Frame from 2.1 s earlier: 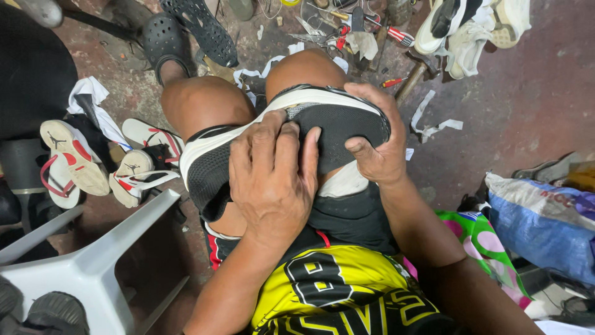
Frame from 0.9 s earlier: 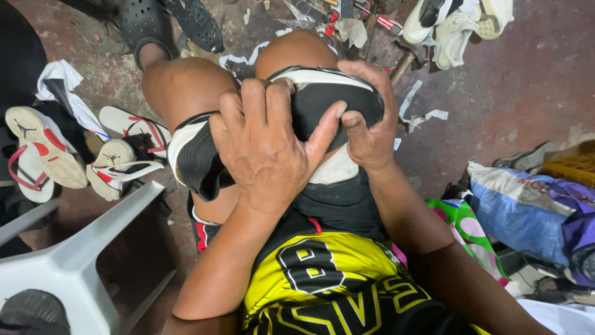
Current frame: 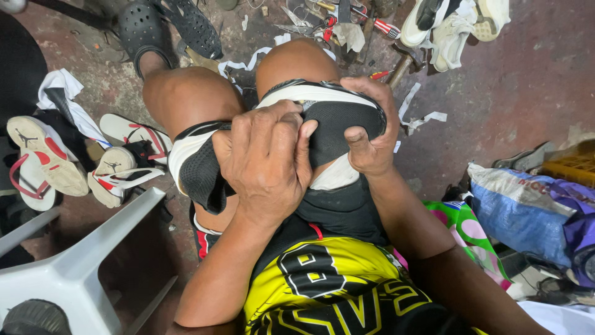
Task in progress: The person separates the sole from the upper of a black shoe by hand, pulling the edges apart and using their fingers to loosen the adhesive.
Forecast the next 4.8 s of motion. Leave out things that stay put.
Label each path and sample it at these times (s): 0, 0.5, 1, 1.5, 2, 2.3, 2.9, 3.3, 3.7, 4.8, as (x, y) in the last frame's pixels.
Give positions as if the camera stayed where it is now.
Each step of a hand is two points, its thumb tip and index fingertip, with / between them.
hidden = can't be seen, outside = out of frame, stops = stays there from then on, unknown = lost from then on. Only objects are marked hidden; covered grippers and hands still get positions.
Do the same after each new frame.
black knit sneaker with white sole: (277, 133) (276, 130) (273, 125) (274, 127) (279, 140) (261, 182) (280, 142) (321, 130) (309, 120) (288, 116)
left hand: (313, 119)/(296, 120) (324, 120)/(296, 106) (329, 120)/(302, 103) (329, 120)/(303, 105) (328, 147)/(310, 122) (243, 198)/(202, 171) (280, 154)/(248, 119) (319, 146)/(297, 105) (281, 109)/(267, 72) (250, 82)/(242, 41)
right hand: (351, 136)/(353, 83) (353, 135)/(351, 77) (356, 133)/(351, 77) (355, 132)/(350, 75) (354, 141)/(356, 84) (340, 183)/(325, 109) (317, 151)/(319, 140) (332, 123)/(326, 131) (304, 113)/(316, 115) (273, 93)/(306, 103)

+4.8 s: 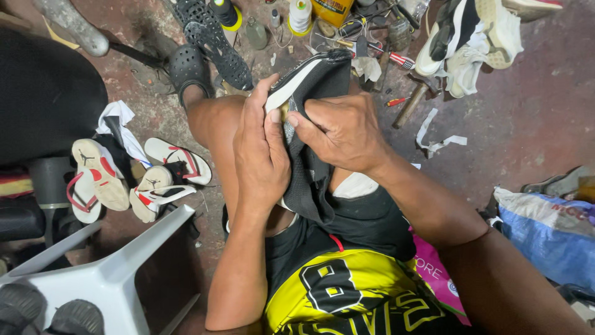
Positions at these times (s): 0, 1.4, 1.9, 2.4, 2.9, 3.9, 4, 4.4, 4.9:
black knit sneaker with white sole: (305, 138) (304, 149) (305, 161) (303, 166) (301, 165) (303, 213) (302, 219) (298, 214) (297, 212)
left hand: (274, 110)/(269, 79) (272, 102)/(264, 72) (284, 125)/(280, 79) (279, 101)/(279, 93) (260, 88)/(264, 99) (282, 157)/(265, 171) (277, 158)/(263, 171) (306, 190)/(275, 179) (311, 191)/(280, 187)
right hand: (293, 118)/(321, 127) (283, 125)/(316, 134) (299, 110)/(312, 126) (291, 118)/(312, 128) (282, 121)/(307, 129) (346, 163)/(295, 155) (340, 161)/(297, 160) (324, 187)/(288, 161) (322, 177)/(279, 161)

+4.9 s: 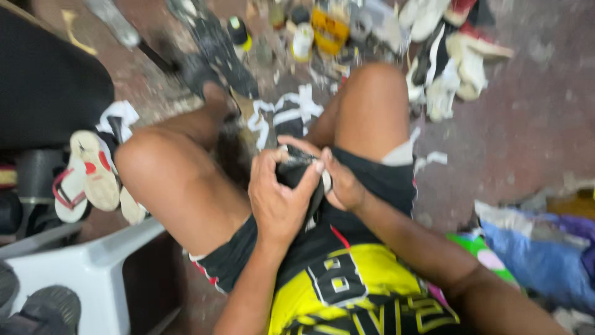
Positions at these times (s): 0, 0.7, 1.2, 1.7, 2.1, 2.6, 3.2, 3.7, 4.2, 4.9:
black knit sneaker with white sole: (302, 184) (298, 180) (294, 177) (300, 178) (298, 177) (284, 187) (290, 152) (291, 155) (299, 151) (311, 146)
left hand: (317, 162)/(288, 159) (300, 167)/(281, 169) (272, 178)/(263, 172) (307, 188)/(287, 181) (301, 187)/(283, 180) (248, 203)/(239, 193) (312, 195)/(257, 154) (292, 169)/(277, 166) (282, 175)/(266, 156) (280, 161)/(304, 159)
right hand: (328, 149)/(284, 140) (319, 142)/(286, 139) (314, 145)/(310, 135) (313, 139)/(306, 128) (312, 144)/(304, 130) (297, 182)/(288, 159) (302, 148)/(296, 132) (302, 148)/(297, 137) (311, 141)/(304, 130) (327, 128)/(314, 127)

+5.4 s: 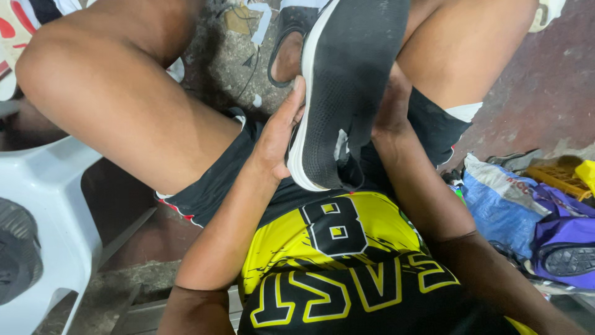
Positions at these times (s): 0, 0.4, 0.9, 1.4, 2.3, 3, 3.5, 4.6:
black knit sneaker with white sole: (346, 88) (312, 67) (312, 68) (311, 75) (312, 76) (298, 68) (312, 54) (304, 49)
left hand: (297, 84)/(336, 91) (285, 88)/(287, 63) (305, 102)/(298, 77) (277, 95)/(301, 85) (278, 97)/(282, 72) (256, 84)/(266, 55) (287, 59)/(287, 36) (321, 77)/(310, 88)
right hand: (381, 59)/(347, 53) (384, 48)/(364, 66) (320, 87)/(308, 85) (337, 88)/(319, 82) (332, 81)/(323, 93) (362, 81)/(343, 68) (332, 117)/(300, 82) (319, 70)/(317, 54)

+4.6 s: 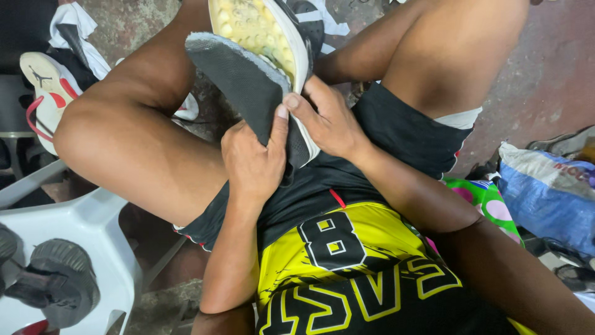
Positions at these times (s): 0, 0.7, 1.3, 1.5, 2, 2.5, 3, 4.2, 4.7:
black knit sneaker with white sole: (270, 84) (255, 123) (253, 116) (250, 121) (248, 127) (258, 104) (277, 78) (167, 76) (172, 78)
left hand: (285, 108)/(281, 117) (262, 150)/(263, 144) (262, 142)/(265, 142) (251, 145)/(253, 134) (231, 154)/(224, 132) (238, 140)/(240, 128) (296, 127)/(273, 139) (180, 150)/(174, 131) (179, 141)/(201, 146)
right hand: (288, 98)/(287, 82) (284, 128)/(266, 100) (275, 140)/(266, 111) (278, 140)/(264, 121) (282, 142)/(263, 130) (283, 122)/(264, 113) (289, 101)/(289, 83) (218, 129)/(224, 116) (216, 121)/(216, 112)

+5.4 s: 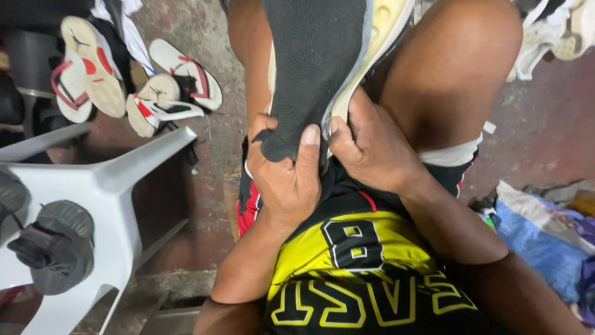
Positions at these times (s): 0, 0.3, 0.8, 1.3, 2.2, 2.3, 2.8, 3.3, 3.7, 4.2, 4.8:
black knit sneaker with white sole: (321, 65) (319, 65) (271, 64) (290, 46) (267, 36) (269, 40) (279, 58) (294, 55) (307, 53) (289, 95) (292, 104)
left hand: (310, 131)/(314, 128) (303, 126)/(308, 115) (271, 96)/(277, 149) (341, 132)/(324, 111) (344, 145)/(314, 149) (346, 145)/(319, 149) (307, 138)/(289, 145) (363, 177)/(325, 95) (395, 178)/(333, 80) (386, 163)/(334, 106) (402, 141)/(346, 112)
right hand: (333, 121)/(329, 94) (337, 114)/(329, 94) (330, 137)/(328, 69) (368, 92)/(321, 73) (363, 97)/(322, 71) (366, 93)/(324, 69) (362, 135)/(336, 78) (398, 115)/(353, 67) (410, 107)/(358, 66) (391, 97)/(348, 87) (386, 90)/(360, 83)

